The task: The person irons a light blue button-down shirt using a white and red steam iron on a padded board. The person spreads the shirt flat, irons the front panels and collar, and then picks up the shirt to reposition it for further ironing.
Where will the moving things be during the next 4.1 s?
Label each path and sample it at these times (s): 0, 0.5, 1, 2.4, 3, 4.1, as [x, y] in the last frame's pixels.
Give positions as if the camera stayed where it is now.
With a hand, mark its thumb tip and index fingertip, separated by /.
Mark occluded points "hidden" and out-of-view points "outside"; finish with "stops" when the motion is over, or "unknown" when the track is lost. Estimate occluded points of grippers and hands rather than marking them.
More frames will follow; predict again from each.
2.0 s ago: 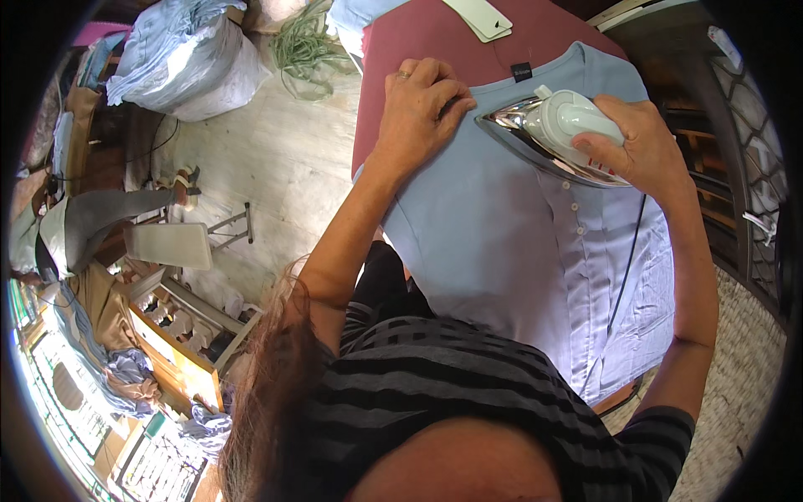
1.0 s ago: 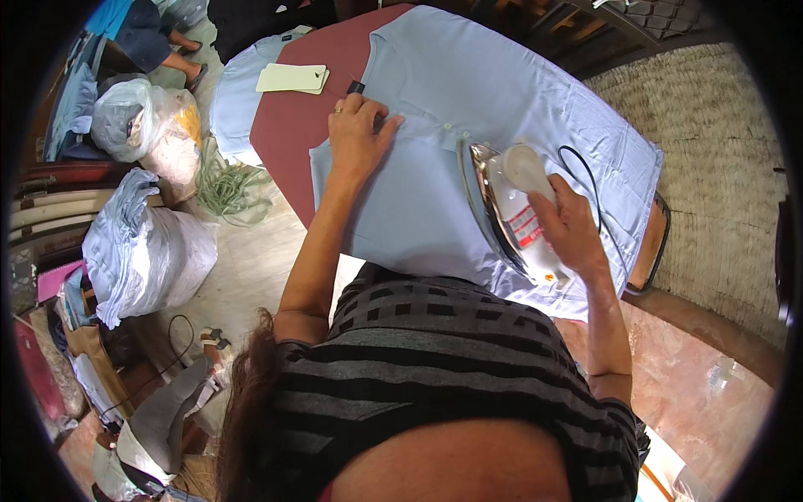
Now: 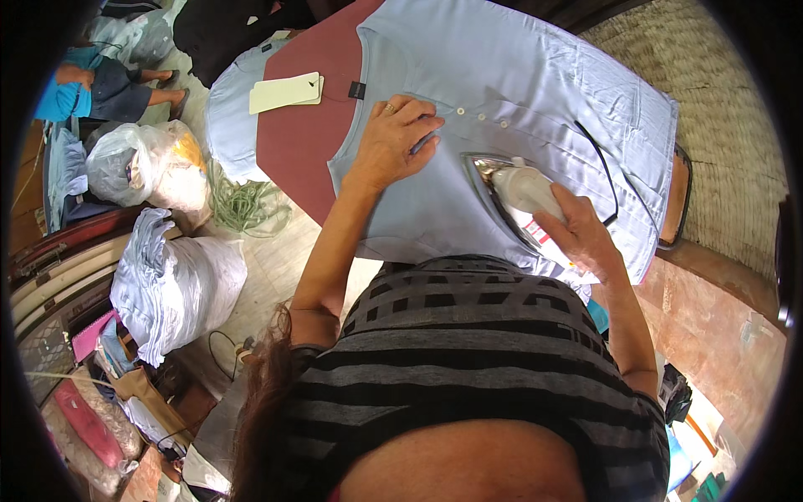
white and red steam iron: [524, 210] [548, 234] [523, 229] [447, 203] [460, 195] [433, 183]
light blue button-down shirt: [514, 132] [515, 142] [518, 142] [512, 151] [501, 135] [499, 135]
left hand: [431, 138]/[436, 127] [461, 165]/[464, 143] [406, 140]/[413, 128] [397, 133]/[408, 113] [396, 130]/[409, 109] [388, 127]/[396, 109]
right hand: [537, 214]/[548, 202] [563, 234]/[569, 229] [540, 236]/[543, 228] [456, 221]/[464, 195] [476, 207]/[482, 192] [456, 199]/[446, 173]

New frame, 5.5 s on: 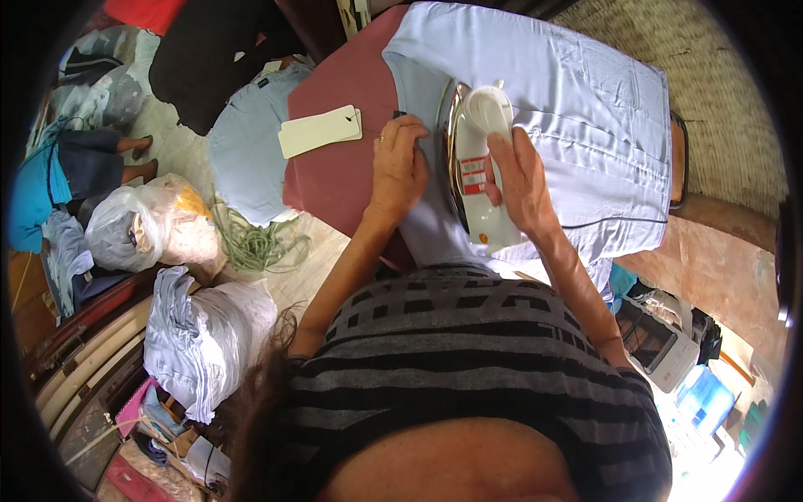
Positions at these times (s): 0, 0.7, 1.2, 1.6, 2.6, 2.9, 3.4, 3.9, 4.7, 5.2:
white and red steam iron: [481, 163] [550, 113] [519, 65] [520, 64] [532, 88] [586, 85] [611, 129] [601, 122] [597, 180] [605, 197]
light blue button-down shirt: [540, 132] [515, 155] [516, 150] [522, 151] [536, 159] [544, 150] [546, 156] [551, 170] [538, 156] [542, 157]
left hand: [415, 152]/[425, 133] [407, 75]/[393, 66] [395, 50]/[379, 53] [394, 49]/[381, 50] [447, 101]/[424, 85] [453, 92]/[438, 94] [443, 91]/[430, 85] [446, 121]/[418, 120] [439, 116]/[426, 121] [523, 181]/[522, 151]
right hand: [494, 135]/[499, 158] [562, 95]/[562, 105] [526, 55]/[523, 53] [526, 52]/[512, 39] [545, 81]/[543, 71] [602, 76]/[596, 71] [621, 125]/[622, 120] [600, 102]/[591, 97] [604, 159]/[597, 158] [616, 176]/[611, 187]

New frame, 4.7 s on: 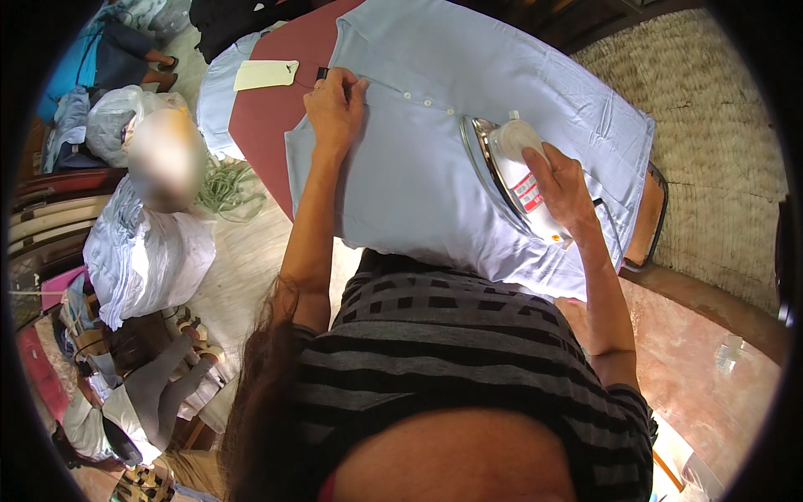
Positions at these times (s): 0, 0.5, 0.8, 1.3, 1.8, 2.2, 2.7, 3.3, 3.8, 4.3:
white and red steam iron: [516, 178] [524, 203] [521, 202] [512, 199] [456, 138] [457, 146] [428, 144] [438, 133] [442, 170] [367, 151]
left hand: [365, 81]/[352, 83] [433, 164]/[437, 129] [427, 167]/[430, 135] [396, 120]/[396, 82] [412, 124]/[418, 86] [413, 124]/[418, 86] [395, 109]/[396, 71] [393, 114]/[389, 71] [350, 80]/[358, 49] [315, 124]/[308, 90]
right hand: [524, 150]/[525, 158] [540, 178]/[538, 197] [544, 190]/[533, 195] [528, 189]/[526, 207] [460, 125]/[480, 129] [461, 127]/[484, 137] [432, 124]/[456, 135] [437, 112]/[462, 125] [449, 142]/[468, 158] [373, 136]/[396, 138]

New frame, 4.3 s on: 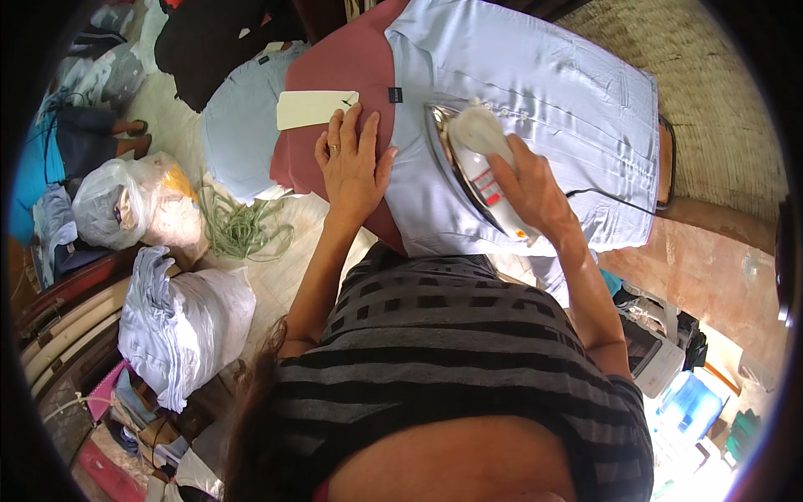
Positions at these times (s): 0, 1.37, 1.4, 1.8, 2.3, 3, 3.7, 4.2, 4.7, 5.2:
white and red steam iron: [481, 172] [460, 123] [460, 125] [475, 139] [550, 66] [482, 17] [450, 17] [463, 27] [542, 63] [509, 212]
light blue button-down shirt: [521, 125] [521, 125] [521, 125] [521, 125] [513, 134] [490, 137] [495, 145] [495, 145] [494, 143] [517, 124]
left hand: [392, 148]/[377, 114] [393, 153]/[391, 128] [392, 153]/[390, 128] [392, 122]/[386, 98] [419, 10]/[401, 11] [380, 25]/[368, 14] [307, 54]/[302, 44] [500, 151]/[479, 125] [397, 180]/[370, 166] [372, 163]/[364, 150]
right hand: [490, 159]/[501, 155] [471, 94]/[476, 116] [471, 94]/[477, 117] [489, 107]/[492, 124] [559, 51]/[553, 57] outside/[475, 0] outside [437, 3]/[436, 7] [526, 36]/[534, 45] [523, 214]/[523, 199]

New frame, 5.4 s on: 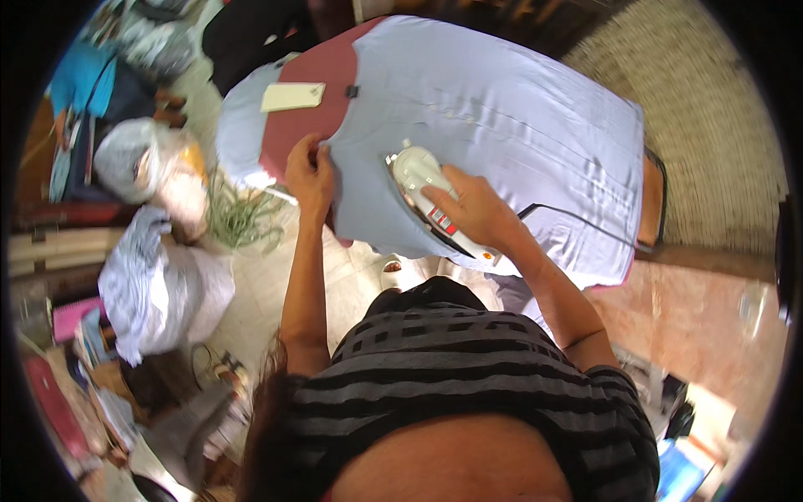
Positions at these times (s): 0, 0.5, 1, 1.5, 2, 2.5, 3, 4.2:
white and red steam iron: [434, 203] [550, 246] [660, 224] [656, 207] [657, 222] stops
light blue button-down shirt: [487, 151] [491, 159] [502, 158] [503, 168] [474, 158] [407, 176] [561, 297] [598, 352]
left hand: [323, 149]/[318, 138] [340, 175]/[327, 156] [448, 264]/[438, 266] [454, 261]/[453, 269] [356, 335]/[317, 280] [131, 327]/[122, 280] [190, 224]/[154, 134] [547, 270]/[555, 273]
right hand: [426, 191]/[441, 190] [578, 228]/[571, 220] [672, 198]/[665, 208] [667, 183]/[673, 183] [543, 85]/[562, 70] [451, 96]/[458, 90] [676, 367]/[680, 350] [599, 427]/[598, 424]

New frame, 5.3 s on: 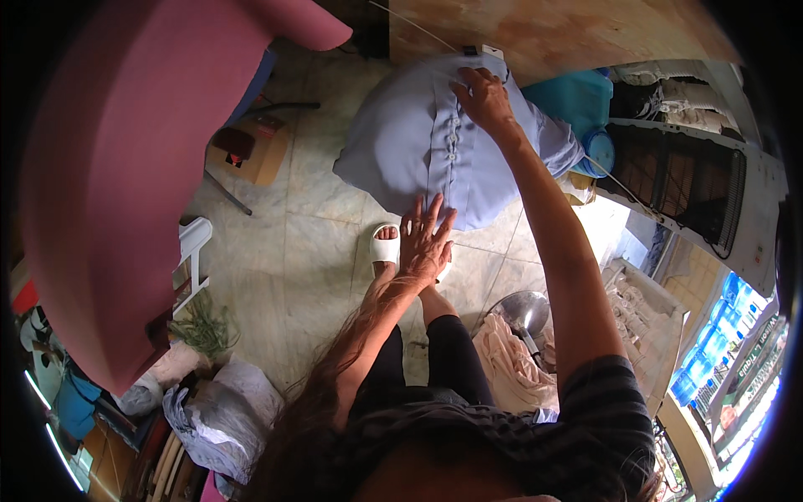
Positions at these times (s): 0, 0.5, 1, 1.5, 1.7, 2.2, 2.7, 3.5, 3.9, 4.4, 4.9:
light blue button-down shirt: [442, 141] [441, 140] [441, 140] [442, 144] [444, 140] [462, 134] [446, 134] stops
left hand: [447, 243]/[452, 209] [447, 249]/[452, 214] [451, 238]/[452, 207] [453, 249]/[454, 215] [452, 255]/[451, 222] [419, 274]/[413, 251] [313, 346]/[305, 335] [242, 311]/[241, 298] [253, 297]/[254, 282] [331, 210]/[333, 204] [335, 164]/[332, 161]
right hand: [452, 87]/[459, 74] [465, 80]/[467, 79] [470, 82]/[470, 80] [465, 83]/[462, 78] [464, 78]/[462, 73] [490, 93]/[484, 70] [312, 328]/[300, 314] [352, 292]/[355, 282] [386, 333]/[389, 326] [484, 252]/[484, 246] [544, 168]/[553, 168]

